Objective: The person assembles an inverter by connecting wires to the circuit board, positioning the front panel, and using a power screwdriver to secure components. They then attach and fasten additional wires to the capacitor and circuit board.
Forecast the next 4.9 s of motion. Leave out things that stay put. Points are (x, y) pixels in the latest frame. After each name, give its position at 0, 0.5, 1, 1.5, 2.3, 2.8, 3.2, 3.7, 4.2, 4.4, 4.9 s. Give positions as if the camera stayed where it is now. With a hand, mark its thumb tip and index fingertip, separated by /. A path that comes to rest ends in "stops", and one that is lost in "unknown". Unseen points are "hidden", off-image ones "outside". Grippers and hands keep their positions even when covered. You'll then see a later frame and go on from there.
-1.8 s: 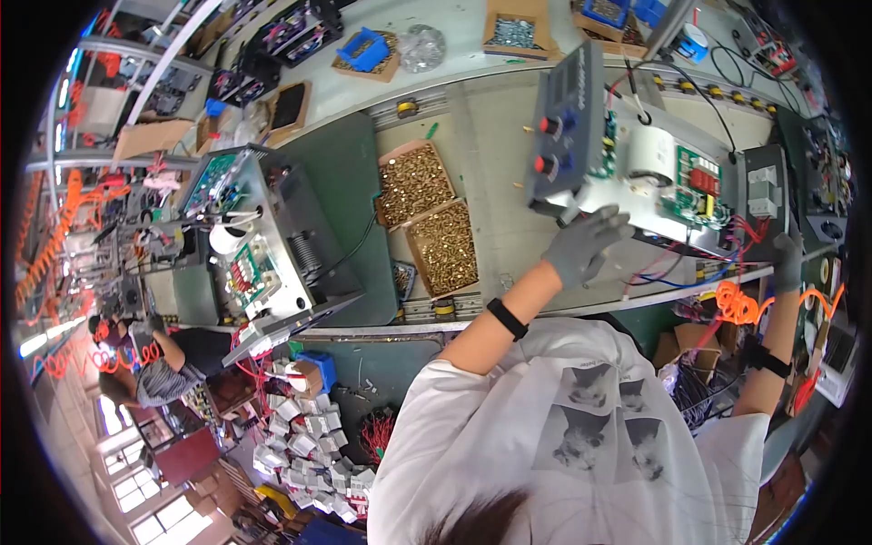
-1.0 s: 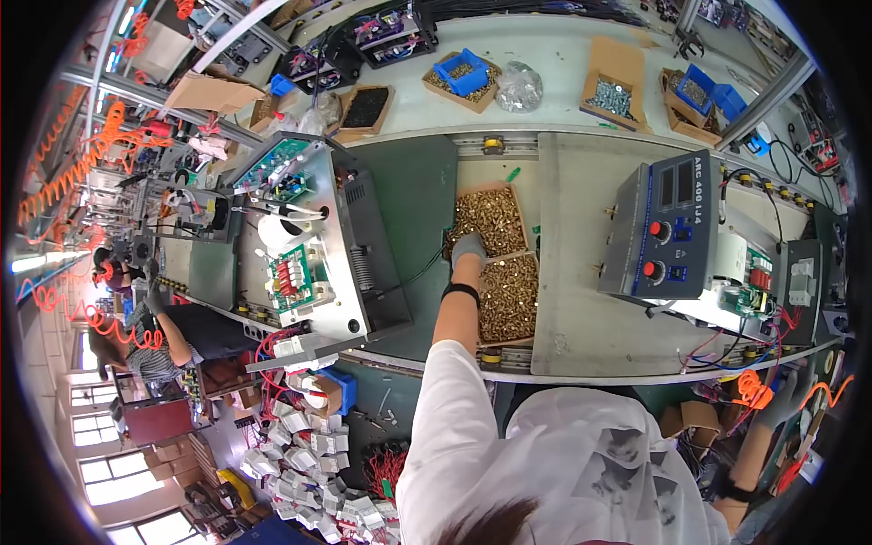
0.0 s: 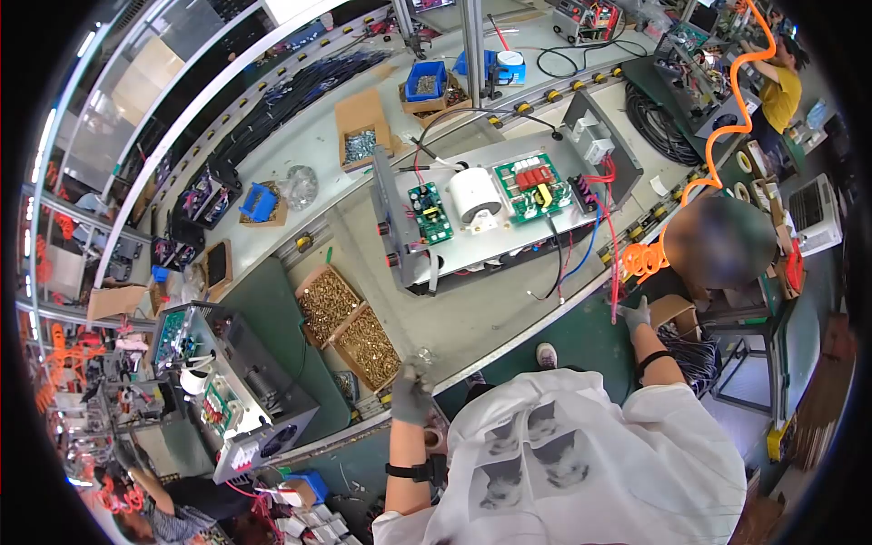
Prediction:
red and silver power screwdriver: hidden (635, 280) (622, 345) (592, 372) (598, 355) (596, 354) (614, 344) (664, 328) (609, 348) (605, 346) (549, 316)
thick red wire: (613, 252) (613, 252) (613, 252) (613, 252) (613, 252) (613, 252) (613, 252) (602, 253) (589, 259) (587, 257) (559, 238)
left hand: (405, 367)/(410, 358) (517, 353)/(522, 355) (587, 344)/(594, 334) (598, 380)/(603, 353) (516, 318)/(525, 315) (532, 322)/(539, 323) (544, 303)/(559, 302) (583, 316)/(585, 319) (532, 317)/(544, 299) (529, 313)/(543, 297) (495, 266)/(504, 271)
right hand: (618, 308)/(638, 298) (632, 288)/(637, 283) (679, 336)/(654, 324) (618, 390)/(603, 371) (621, 387)/(621, 367) (618, 387)/(619, 364) (632, 379)/(631, 359) (666, 366)/(667, 354) (621, 384)/(622, 361) (617, 383)/(619, 359) (557, 354)/(565, 337)

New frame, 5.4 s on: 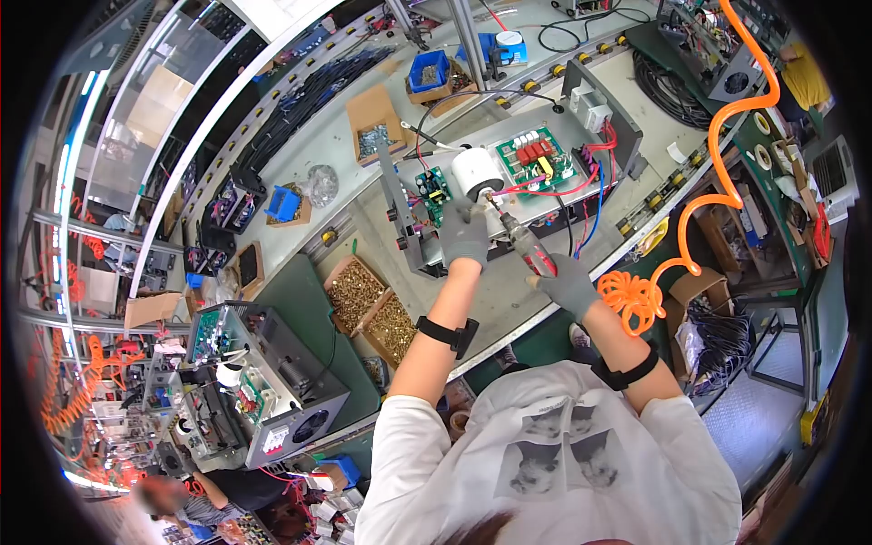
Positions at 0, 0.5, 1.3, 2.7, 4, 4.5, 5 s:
red and silver power screwdriver: (527, 245) (528, 259) (520, 256) (548, 320) (643, 303) (702, 244) (677, 192)
blue wire: (598, 211) (598, 211) (598, 211) (598, 211) (595, 213) (576, 241) (525, 187)
left hand: (481, 205)/(473, 203) (503, 195)/(464, 155) (503, 182)/(468, 157) (474, 284)/(485, 278) (596, 261)/(586, 231) (539, 312)/(531, 311) (476, 228)/(460, 215)
right hand: (528, 282)/(544, 271) (519, 269)/(526, 282) (505, 263)/(516, 274) (550, 362)/(569, 322) (635, 344)/(647, 316) (704, 274)/(699, 260) (686, 223)/(679, 213)

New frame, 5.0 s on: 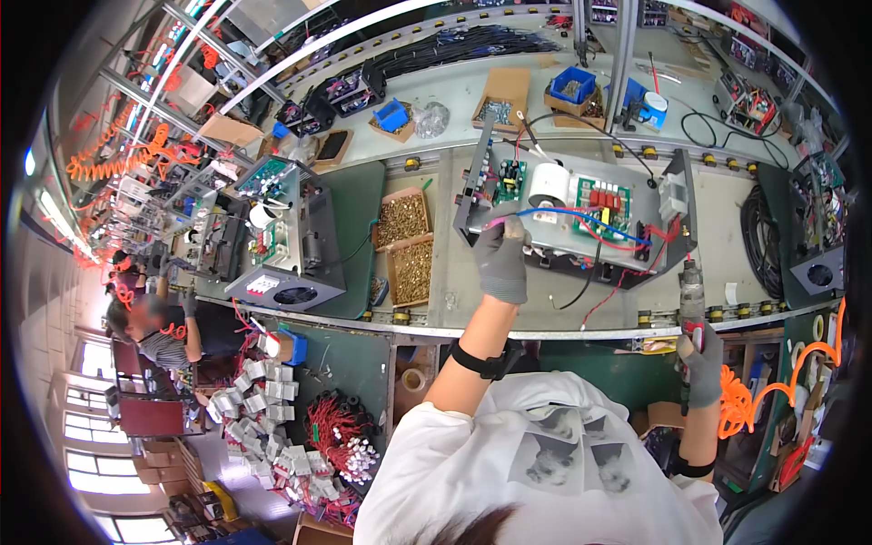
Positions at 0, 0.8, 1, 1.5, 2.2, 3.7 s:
red and silver power screwdriver: (692, 308) (658, 161) (648, 160) (651, 156) (611, 134) (559, 145)
blue wire: (565, 213) (622, 255) (621, 244) (630, 234) (598, 156) (585, 160)
left hand: (514, 221)/(511, 204) (584, 179)/(586, 175) (583, 172)/(580, 169) (585, 164)/(584, 172) (615, 170)/(616, 179) (622, 172)/(622, 170)
right hand: (681, 337)/(684, 328) (678, 195)/(675, 161) (670, 187)/(665, 155) (671, 182)/(665, 152) (637, 134)/(622, 118) (570, 129)/(556, 126)

